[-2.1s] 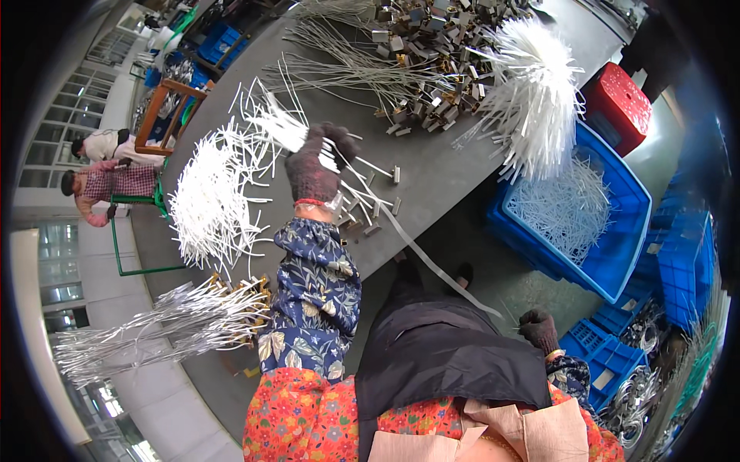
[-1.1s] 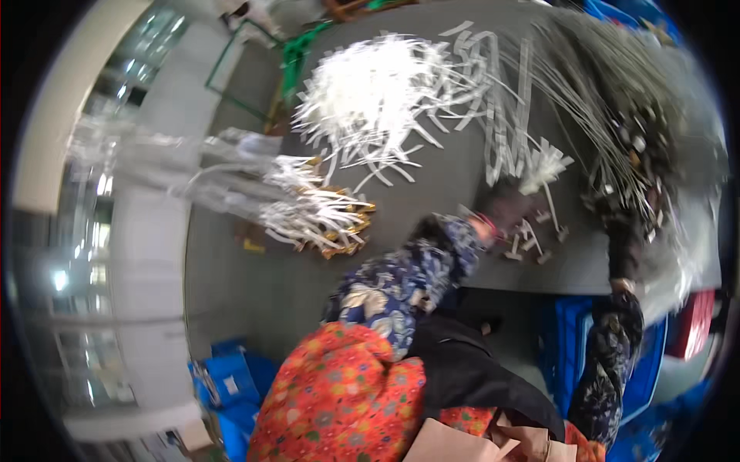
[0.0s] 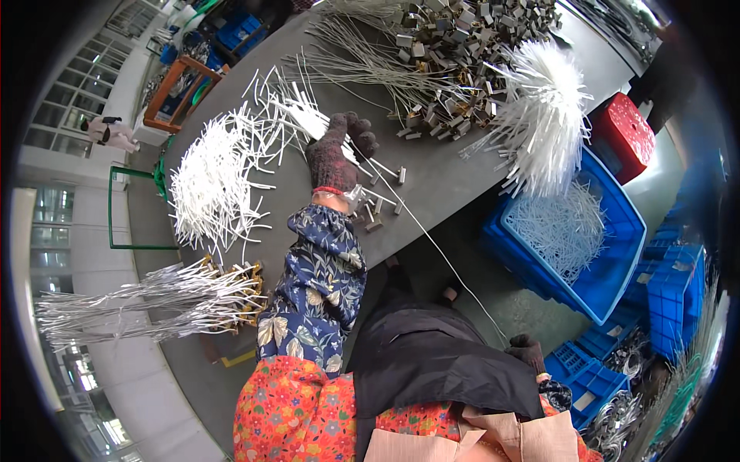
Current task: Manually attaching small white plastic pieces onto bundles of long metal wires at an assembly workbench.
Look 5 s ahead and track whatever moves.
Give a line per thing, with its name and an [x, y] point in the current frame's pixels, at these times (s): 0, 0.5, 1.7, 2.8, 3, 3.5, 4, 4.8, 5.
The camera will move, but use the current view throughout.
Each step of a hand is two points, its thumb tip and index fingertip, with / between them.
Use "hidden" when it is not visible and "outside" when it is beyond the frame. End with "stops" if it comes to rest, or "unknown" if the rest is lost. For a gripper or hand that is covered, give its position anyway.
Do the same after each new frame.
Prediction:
handful of white plastic sleeves: [312, 122] [296, 157] [335, 121] [419, 239] [327, 182] [307, 166] [379, 165] [312, 100] [395, 158]
long metal wire with brass end: [439, 254] [414, 237] hidden hidden hidden hidden hidden hidden hidden
long metal wire with brass end: hidden hidden [451, 239] [440, 287] [411, 279] hidden hidden hidden hidden
long metal wire with brass end: hidden hidden hidden hidden hidden hidden [434, 212] [440, 229] [436, 213]
left hand: [338, 114]/[352, 118] [335, 150]/[344, 151] [371, 120]/[382, 127] [429, 246]/[438, 252] [366, 182]/[382, 186] [322, 181]/[319, 188] [395, 160]/[414, 168] [342, 94]/[354, 98] [425, 185]/[431, 188]
right hand: [507, 351]/[512, 341] [488, 309]/[492, 300] [507, 345]/[513, 340] [511, 366]/[515, 366] [506, 344]/[512, 350] [383, 172]/[389, 142] [469, 264]/[474, 266] [508, 347]/[511, 343] [498, 328]/[500, 322]

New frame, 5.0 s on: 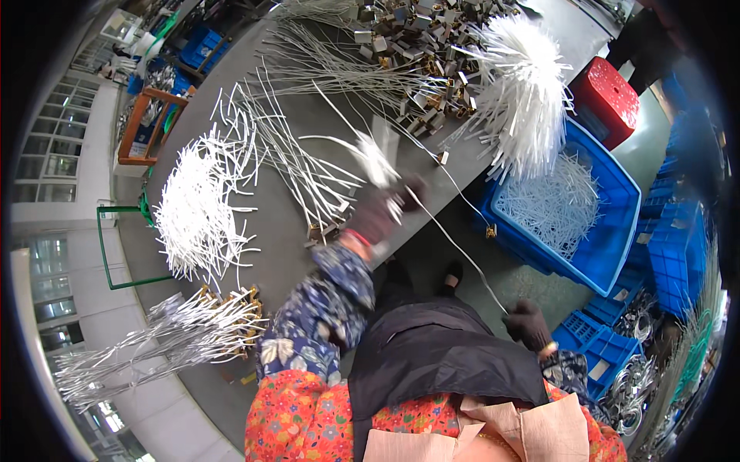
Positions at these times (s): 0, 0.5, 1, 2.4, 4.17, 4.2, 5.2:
handful of white plastic sleeves: [377, 165] [312, 178] [390, 167] [324, 170] [378, 191] [365, 190] [271, 126]
long metal wire with brass end: [428, 214] [305, 103] hidden hidden hidden hidden hidden
long metal wire with brass end: [422, 148] [422, 148] [442, 222] hidden hidden hidden hidden
long metal wire with brass end: hidden hidden hidden hidden [353, 102] [353, 102] [435, 230]
left hand: [412, 190]/[419, 191] [327, 187]/[329, 190] [406, 168]/[421, 175] [336, 191]/[334, 197] [388, 215]/[379, 215] [369, 204]/[362, 206] [296, 111]/[313, 111]
right hand: [505, 318]/[507, 311] [481, 222]/[492, 202] [494, 316]/[496, 320] [387, 201]/[396, 169] [413, 202]/[418, 180] [408, 189]/[415, 168] [518, 322]/[517, 326]

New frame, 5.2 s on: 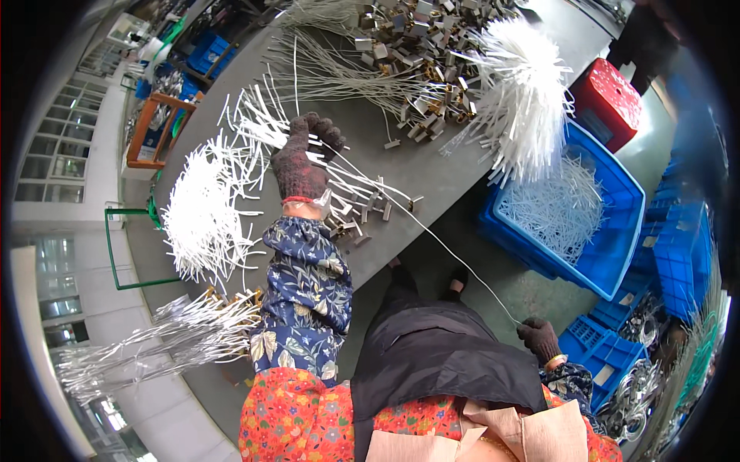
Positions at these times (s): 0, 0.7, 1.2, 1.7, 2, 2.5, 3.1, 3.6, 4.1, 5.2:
handful of white plastic sleeves: [273, 134] [258, 168] [333, 184] [369, 166] [323, 146] [265, 134] [240, 174] [234, 182] [244, 173] [299, 178]
long metal wire with brass end: [434, 236] [390, 241] hidden hidden hidden hidden hidden hidden hidden hidden
long metal wire with brass end: hidden hidden hidden [442, 220] [452, 245] [438, 236] [420, 234] [414, 235] [411, 239] [332, 186]
left hand: [297, 119]/[314, 119] [291, 164]/[304, 164] [335, 196]/[333, 203] [386, 157]/[403, 164] [351, 129]/[363, 130] [297, 116]/[310, 114] [261, 152]/[279, 145] [252, 157]/[267, 148] [273, 155]/[288, 149] [319, 182]/[327, 202]
right hand: [520, 328]/[520, 332] [506, 323]/[506, 326] [382, 162]/[385, 147] [483, 273]/[487, 275] [525, 348]/[532, 349] [525, 336]/[533, 336] [517, 316]/[522, 315] [515, 321]/[519, 320] [514, 321]/[519, 320] [372, 219]/[376, 197]

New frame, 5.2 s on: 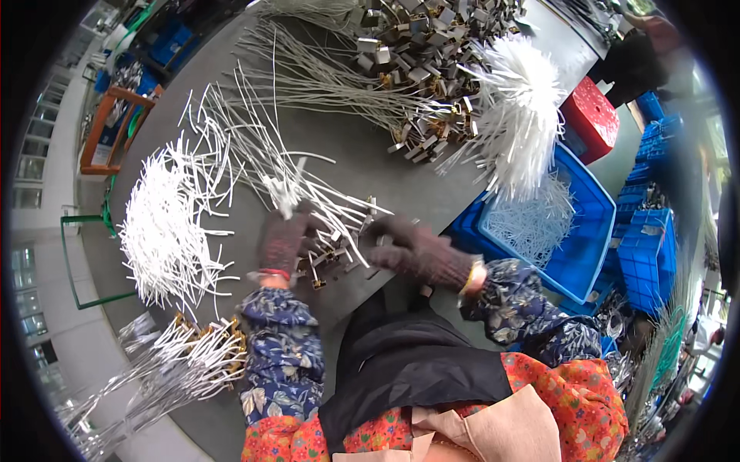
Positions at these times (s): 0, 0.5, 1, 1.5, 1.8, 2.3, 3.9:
handful of white plastic sleeves: [286, 196] [337, 196] [329, 163] [288, 149] [379, 211] [314, 223] hidden
bundle of sleeved wires with brass ends: [283, 171] [283, 171] [283, 171] [283, 171] [283, 171] [283, 171] [263, 166]
long metal wire with brass end: hidden [390, 107] [452, 272] [440, 264] [384, 201] [274, 172] hidden
left hand: [311, 202]/[318, 224] [372, 189]/[392, 194] [364, 149]/[376, 150] [328, 134]/[344, 134] [425, 215]/[430, 215] [342, 233]/[345, 225] [298, 213]/[292, 203]
right hand: [378, 249]/[376, 222] [449, 178]/[447, 172] [514, 355]/[518, 357] [516, 338]/[521, 340] [475, 301]/[475, 302] [386, 260]/[383, 251] [324, 185]/[332, 179]

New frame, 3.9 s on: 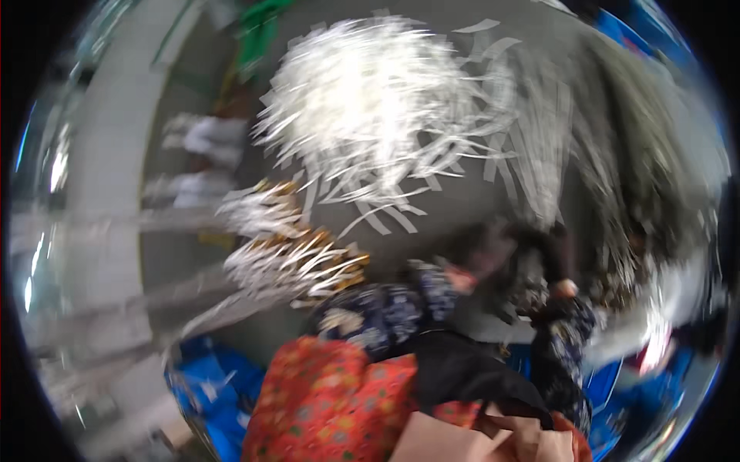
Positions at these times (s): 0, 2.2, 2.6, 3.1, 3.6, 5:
bundle of sleeved wires with brass ends: [541, 191] [644, 233] [652, 235] [650, 263] [679, 313] [700, 316]
left hand: [516, 245]/[515, 227] [670, 295]/[689, 250] unknown

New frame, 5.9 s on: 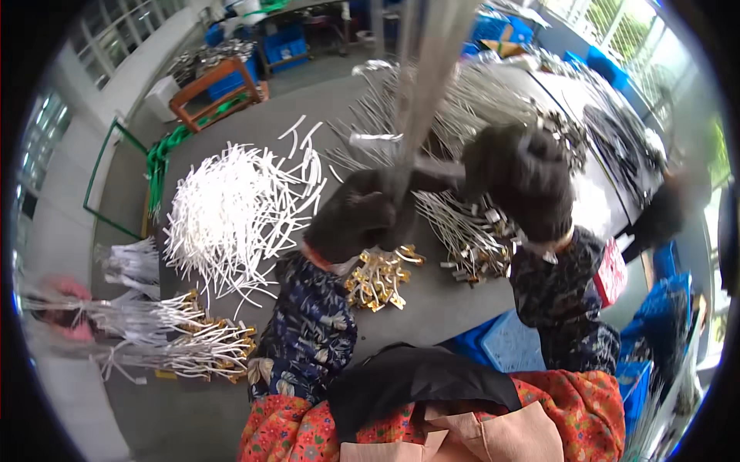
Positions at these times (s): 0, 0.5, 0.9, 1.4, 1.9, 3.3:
bundle of sleeved wires with brass ends: [401, 173] [442, 174] [409, 170] [396, 174] [421, 154] [437, 168]
white plastic tie strip: [387, 141] [315, 259] [351, 159] [413, 197] [304, 278] [408, 172]
left hand: [390, 207]/[421, 200] [366, 203]/[390, 184] [388, 183]/[413, 192] [378, 162]/[397, 186] [435, 253]/[423, 216] [410, 165]/[394, 164]
right hand: [522, 160]/[487, 162] [388, 341]/[378, 312] [416, 181]/[402, 170] [440, 210]/[439, 192] [415, 225]/[406, 199] [427, 229]/[425, 211]

